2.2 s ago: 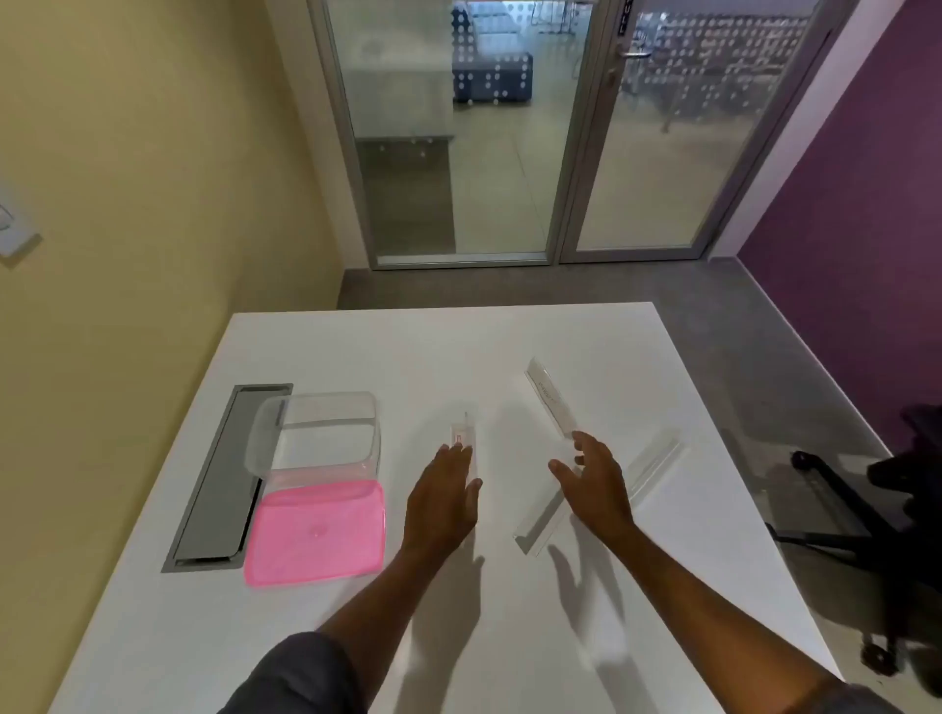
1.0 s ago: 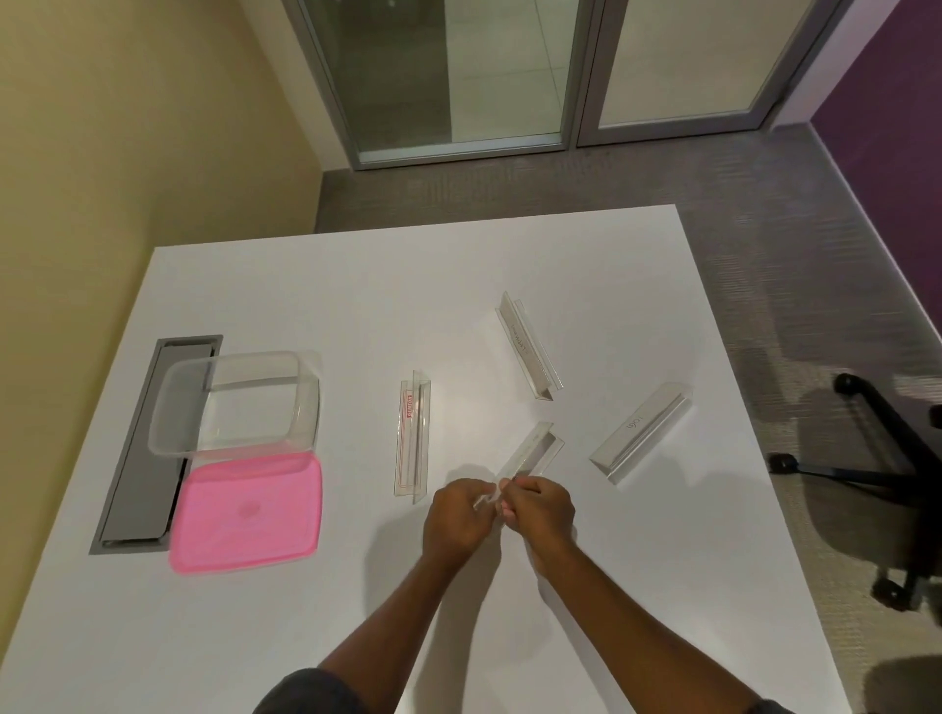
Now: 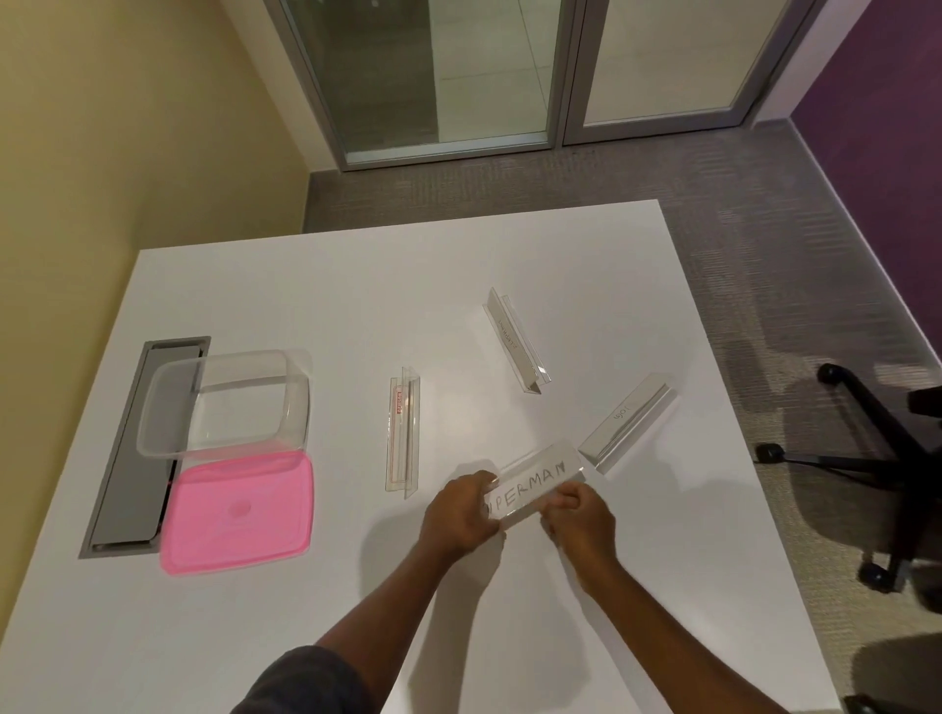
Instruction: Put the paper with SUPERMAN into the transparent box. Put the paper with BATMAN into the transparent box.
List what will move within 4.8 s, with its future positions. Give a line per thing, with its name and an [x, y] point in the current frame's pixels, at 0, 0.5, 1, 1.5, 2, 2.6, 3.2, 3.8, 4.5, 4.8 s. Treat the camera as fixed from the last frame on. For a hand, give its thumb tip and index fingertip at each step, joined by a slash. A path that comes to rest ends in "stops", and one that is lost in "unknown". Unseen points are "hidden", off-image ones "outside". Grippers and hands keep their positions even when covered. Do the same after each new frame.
SUPERMAN paper in clear holder: [528, 487] [501, 507] [371, 497] [223, 429] [213, 400] [237, 406] [238, 401] stops
left hand: [501, 526]/[499, 487] [461, 534]/[470, 486] [328, 531]/[342, 471] [167, 457]/[186, 407] [168, 413]/[181, 383] [201, 406]/[206, 389] [204, 400]/[212, 376] [275, 434]/[288, 426] [386, 457]/[393, 463] [381, 461]/[387, 465]
right hand: [547, 510]/[551, 498] [535, 526]/[524, 457] [397, 511]/[386, 460] [248, 443]/[241, 396] [249, 400]/[240, 381] [269, 401]/[258, 389] [264, 397]/[255, 383] [320, 407]/[322, 397] [401, 473]/[415, 478] [400, 471]/[415, 477]

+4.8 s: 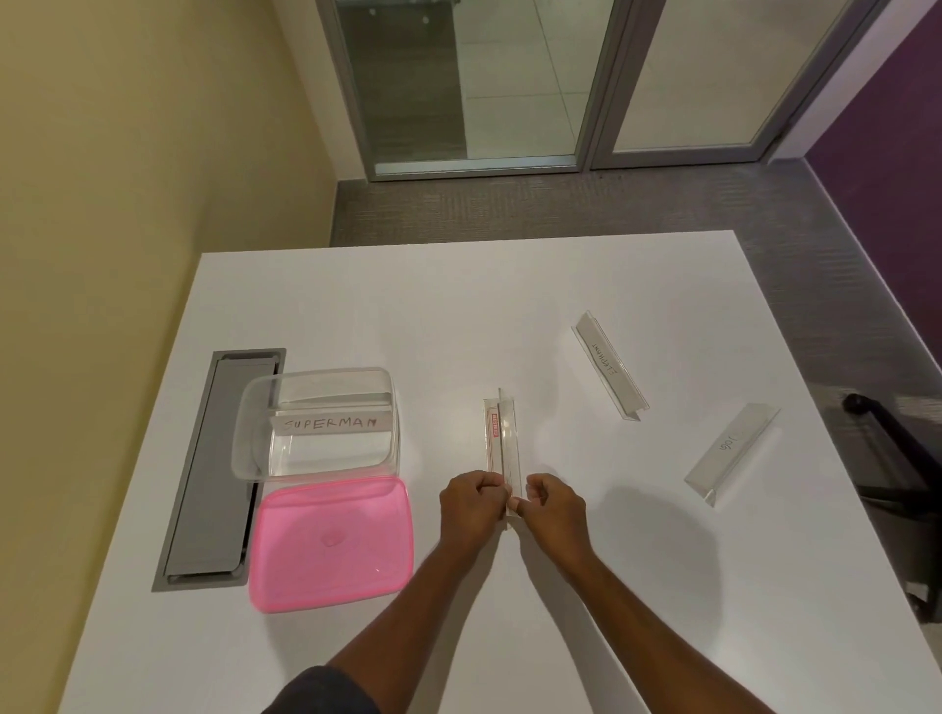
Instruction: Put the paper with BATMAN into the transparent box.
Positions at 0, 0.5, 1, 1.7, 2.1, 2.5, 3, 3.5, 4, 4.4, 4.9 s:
BATMAN paper in clear holder: [502, 450] [483, 449] [463, 451] [490, 457] [523, 480] [514, 485] [514, 489] [475, 466] [327, 436] [307, 432] [319, 452]
left hand: [502, 491]/[515, 495] [465, 494]/[472, 485] [452, 493]/[453, 499] [473, 505]/[466, 471] [457, 501]/[478, 475] [464, 509]/[479, 475] [461, 505]/[476, 473] [397, 480]/[425, 441] [262, 454]/[283, 416] [243, 446]/[274, 417] [265, 450]/[289, 438]
right hand: [513, 500]/[532, 508] [483, 502]/[499, 494] [459, 501]/[481, 489] [490, 537]/[504, 497] [575, 501]/[576, 472] [562, 497]/[552, 473] [576, 492]/[556, 472] [539, 483]/[522, 446] [396, 438]/[367, 401] [365, 429]/[355, 412] [371, 435]/[361, 432]

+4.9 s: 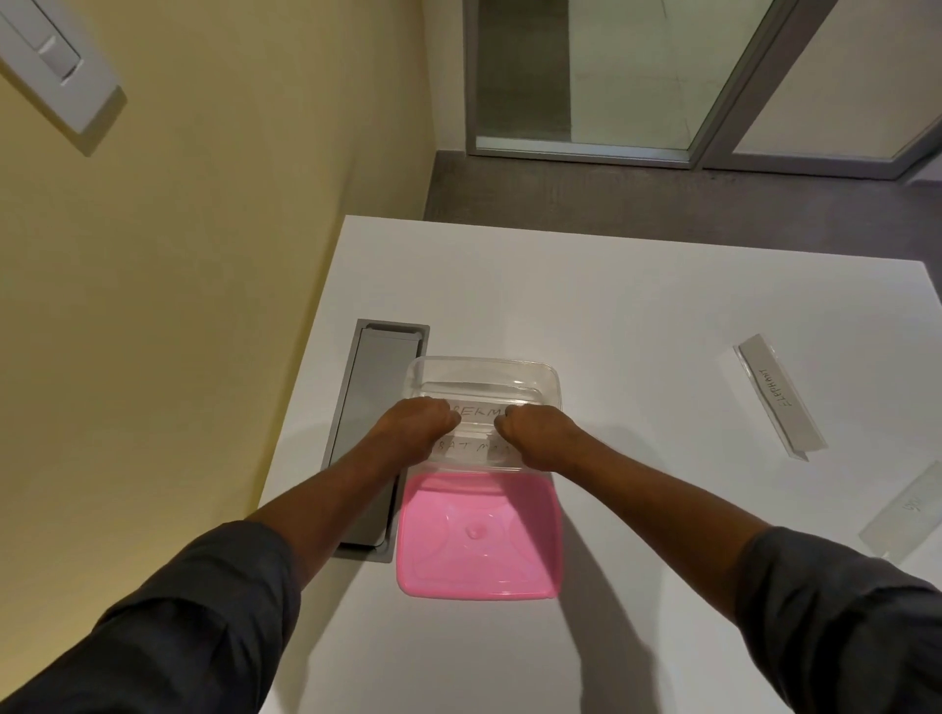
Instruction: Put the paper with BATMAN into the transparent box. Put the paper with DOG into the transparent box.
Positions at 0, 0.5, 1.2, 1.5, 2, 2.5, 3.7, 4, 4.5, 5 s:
DOG paper in clear holder: [907, 514] [907, 514] [907, 514] [907, 514] [907, 514] [909, 510] [919, 496] [902, 482] [806, 458] [649, 459]
left hand: [424, 432]/[445, 423] [424, 444]/[449, 424] [498, 411]/[498, 403] [622, 458]/[621, 459] [839, 526]/[840, 525] [912, 532]/[906, 523] [935, 556]/outside [924, 565]/outside [798, 473]/[756, 434] [611, 473]/[628, 421]
right hand: [530, 433]/[516, 428] [529, 434]/[513, 425] [545, 424]/[543, 404] [672, 471]/[669, 456] [909, 533]/[914, 529] [923, 528]/[931, 540] outside [923, 528]/[939, 519] [858, 526]/[864, 480] [694, 501]/[686, 440]

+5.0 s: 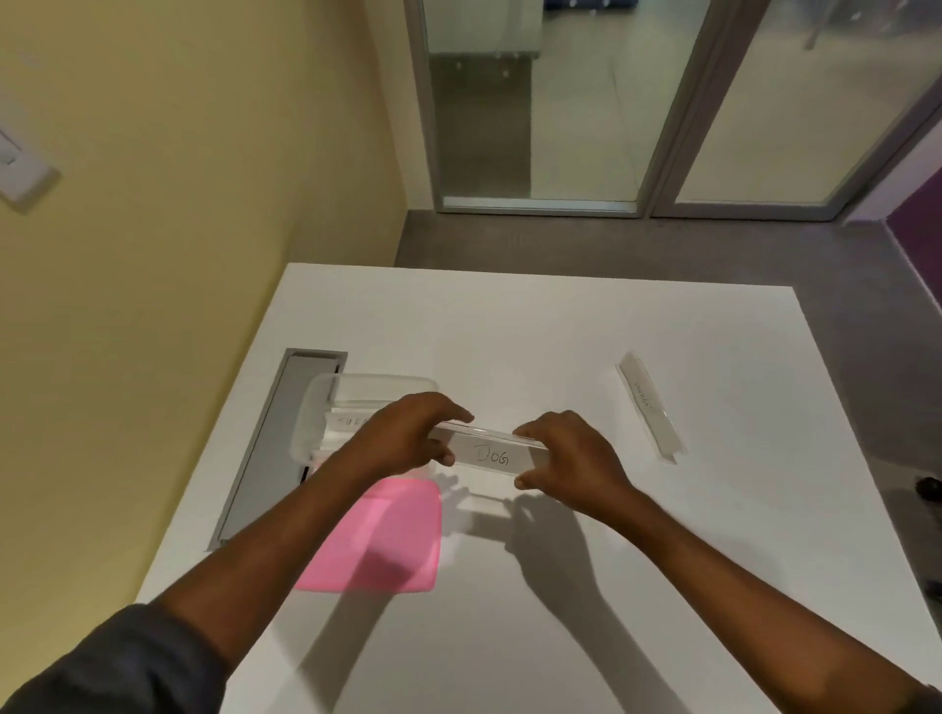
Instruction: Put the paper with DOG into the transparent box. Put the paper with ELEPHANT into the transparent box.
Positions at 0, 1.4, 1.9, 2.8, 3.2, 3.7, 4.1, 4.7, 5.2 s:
DOG paper in clear holder: [490, 450] [366, 454] stops
ELEPHANT paper in clear holder: [651, 406] [651, 406] [651, 406] [651, 406] [651, 406] [644, 402] [641, 394] [620, 388] [591, 418]
left hand: [444, 459]/[462, 416] [324, 448]/[344, 434] [326, 445]/[348, 426] [499, 446]/[507, 425] [591, 447]/[600, 440] [648, 449]/[634, 450] [671, 422]/[658, 442] [639, 429]/[618, 416] [554, 440]/[562, 410]
right hand: [510, 481]/[511, 431] [395, 450]/[393, 440] [394, 450]/[391, 436] [557, 447]/[557, 437] [673, 432]/[678, 423] [680, 440]/[677, 444] [680, 436]/[677, 433] [660, 428]/[664, 414] [631, 425]/[614, 364]

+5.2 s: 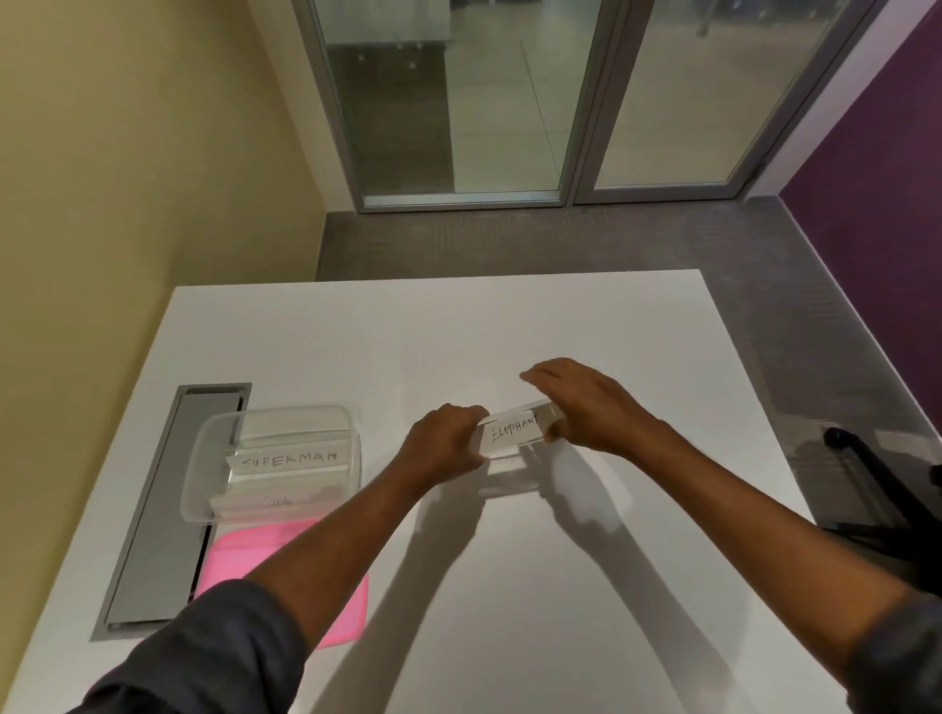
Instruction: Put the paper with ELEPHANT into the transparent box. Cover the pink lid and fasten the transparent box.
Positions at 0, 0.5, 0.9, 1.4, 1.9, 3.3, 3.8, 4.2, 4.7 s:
ELEPHANT paper in clear holder: [514, 428] [401, 440] [295, 433] [285, 448] [285, 452] [265, 464] [265, 464] hidden hidden
pink plastic lid: [283, 586] [283, 586] [283, 586] [283, 586] [283, 586] [282, 604] [267, 579] [236, 503] [261, 461]
left hand: [475, 460]/[482, 426] [336, 462]/[367, 432] [234, 444]/[258, 410] [233, 457]/[249, 439] [238, 449]/[245, 453] [174, 625]/[189, 611] [119, 618]/[136, 604] [103, 546]/[109, 502] [151, 493]/[158, 461]
right hand: [550, 435]/[528, 373] [427, 450]/[418, 418] [316, 441]/[310, 406] [312, 453]/[307, 434] [322, 452]/[316, 443] [371, 576]/[360, 562] [362, 572]/[356, 566] [323, 494]/[314, 490] [330, 454]/[335, 441]

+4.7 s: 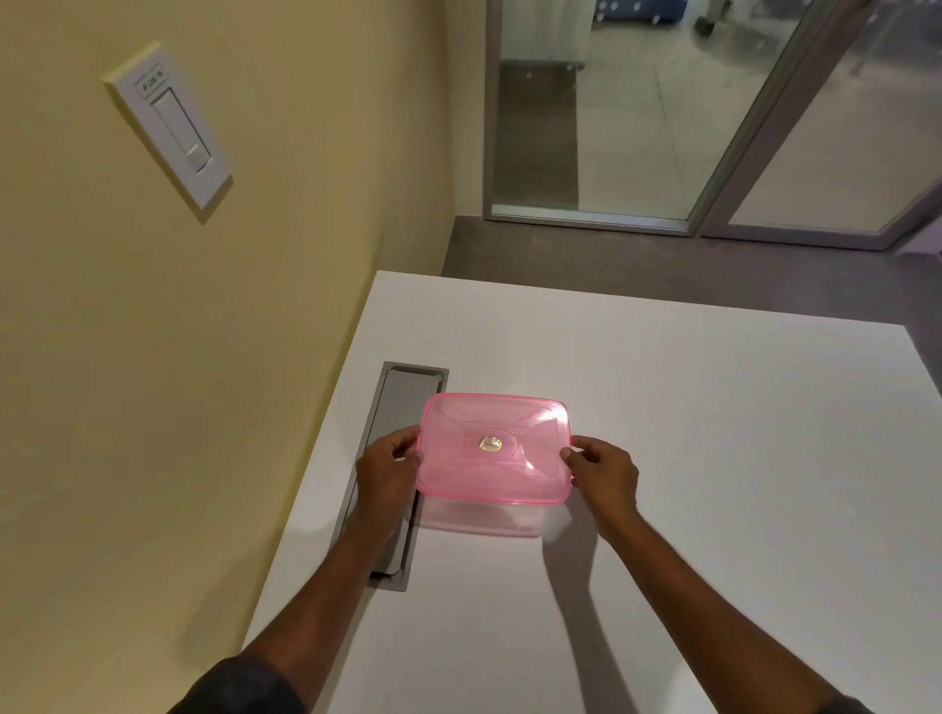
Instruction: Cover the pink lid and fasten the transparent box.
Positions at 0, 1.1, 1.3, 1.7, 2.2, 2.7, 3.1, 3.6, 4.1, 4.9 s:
left hand: [413, 458]/[415, 429] [422, 455]/[422, 429] [422, 451]/[425, 431] [435, 388]/[433, 404] [436, 387]/[432, 406] [436, 390]/[431, 408] [449, 392]/[441, 395] [466, 382]/[459, 395] [450, 375]/[441, 401] [430, 377]/[429, 406]
right hand: [565, 452]/[565, 441] [560, 465]/[567, 461] [560, 466]/[567, 464] [560, 467]/[569, 463] [551, 415]/[559, 423] [549, 412]/[558, 418] [527, 402]/[534, 404] [492, 374]/[511, 406] [511, 375]/[535, 408] [548, 373]/[556, 412]

